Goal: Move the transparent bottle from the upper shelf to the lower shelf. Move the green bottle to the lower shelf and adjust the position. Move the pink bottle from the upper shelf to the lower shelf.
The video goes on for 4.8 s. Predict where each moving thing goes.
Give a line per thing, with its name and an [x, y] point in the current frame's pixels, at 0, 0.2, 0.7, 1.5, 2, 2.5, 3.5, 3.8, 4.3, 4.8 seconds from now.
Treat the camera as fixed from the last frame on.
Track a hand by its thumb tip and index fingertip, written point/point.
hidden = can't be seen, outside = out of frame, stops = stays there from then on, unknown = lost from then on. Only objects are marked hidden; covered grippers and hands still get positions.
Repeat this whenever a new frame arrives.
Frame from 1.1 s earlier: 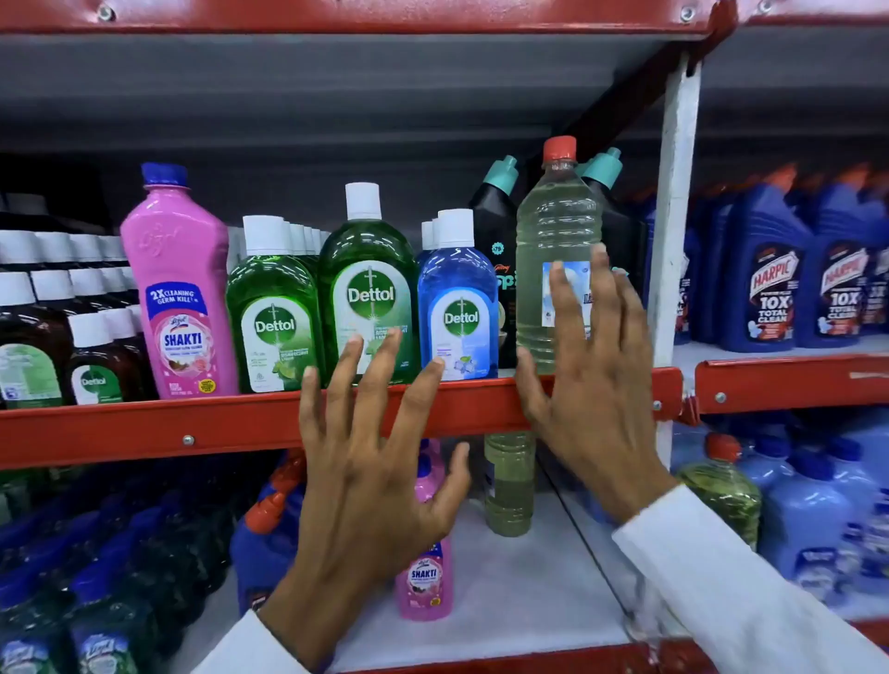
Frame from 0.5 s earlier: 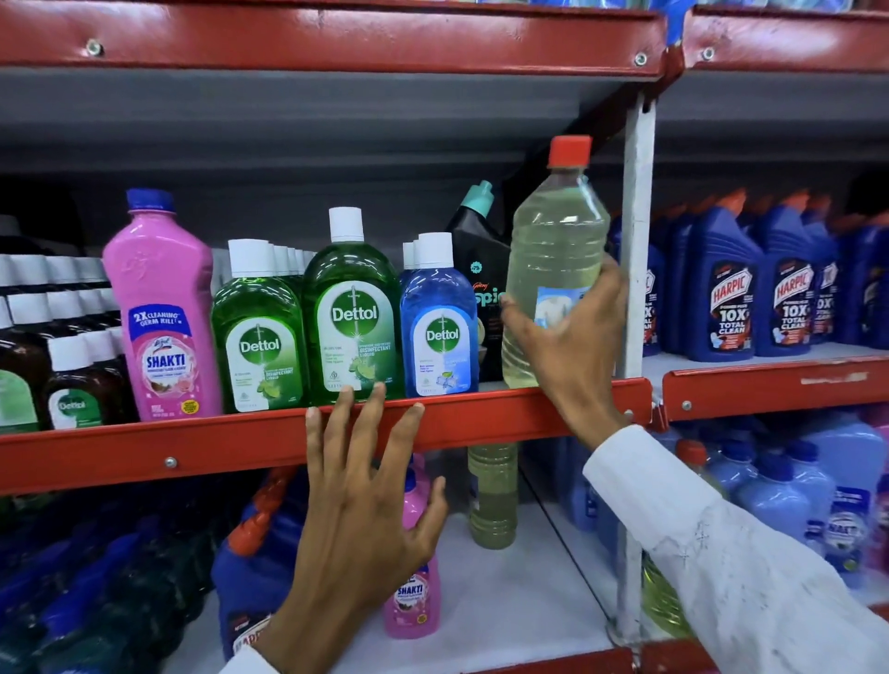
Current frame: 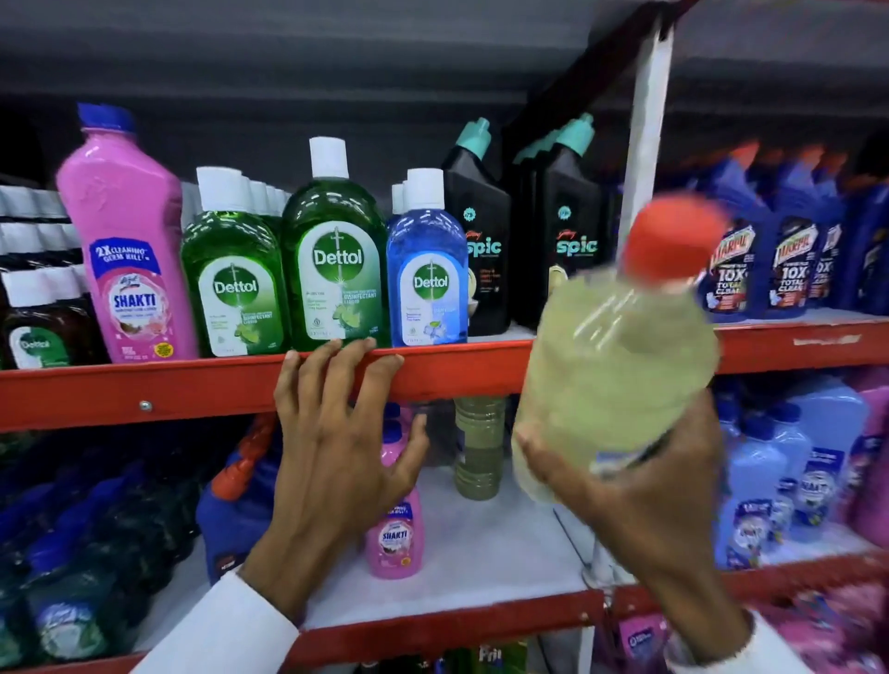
pale transparent bottle with red cap: [611, 368] [543, 482] [498, 463] [486, 452] stops
yellow-green clear bottle with red cap: [665, 480] [665, 480] [665, 480] [665, 480] [677, 483] [724, 475] [504, 494] [501, 484] [505, 491] [505, 491]
left hand: [414, 419]/[388, 367] [395, 405]/[381, 356] [395, 405]/[372, 347] [477, 428]/[456, 350] [483, 420]/[456, 351] [478, 422]/[459, 353] [415, 428]/[417, 349] [373, 428]/[365, 362] [225, 451]/[182, 374] [212, 449]/[176, 375]
right hand: [527, 440]/[619, 341] [485, 526]/[558, 439] [461, 485]/[510, 448] [568, 508]/[602, 459] [629, 492]/[712, 455] [649, 482]/[770, 444] [472, 518]/[529, 442] [467, 490]/[539, 425] [183, 361]/[196, 255] [79, 254]/[73, 110]

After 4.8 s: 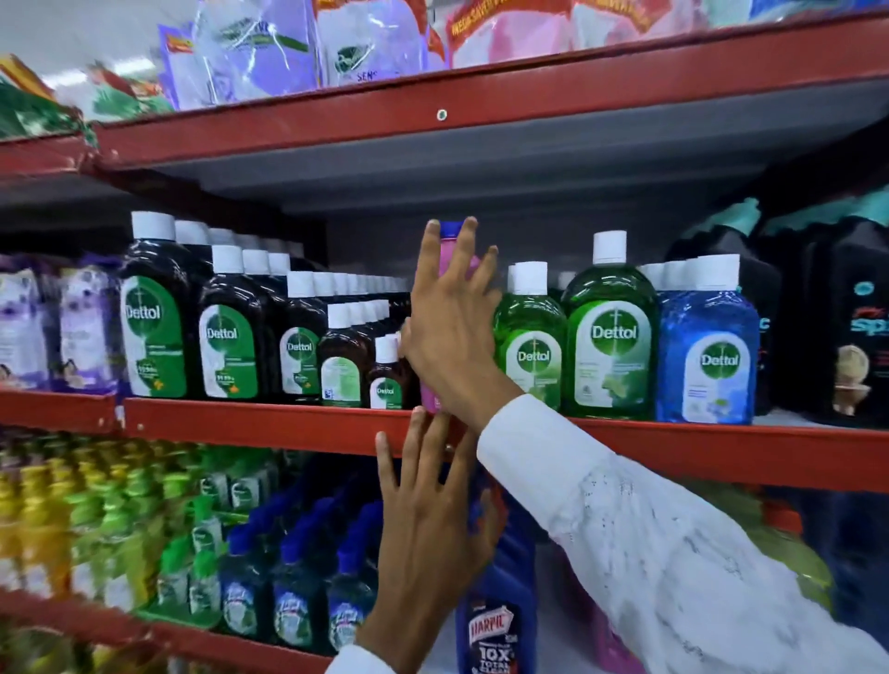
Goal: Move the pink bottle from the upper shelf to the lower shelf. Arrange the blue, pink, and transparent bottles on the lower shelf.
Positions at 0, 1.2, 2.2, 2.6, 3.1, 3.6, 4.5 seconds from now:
pink Shakti bottle with blue cap: [447, 313] [680, 589] [632, 606] stops
left hand: [495, 496]/[477, 427] [531, 481]/[500, 414] [466, 598]/[449, 557] [488, 672]/[476, 619] [491, 673]/[473, 619] outside outside/[597, 639]
right hand: [416, 327]/[436, 228] [650, 562]/[708, 486] [573, 640]/[577, 586] outside/[519, 622] outside/[525, 636] outside outside/[655, 650]

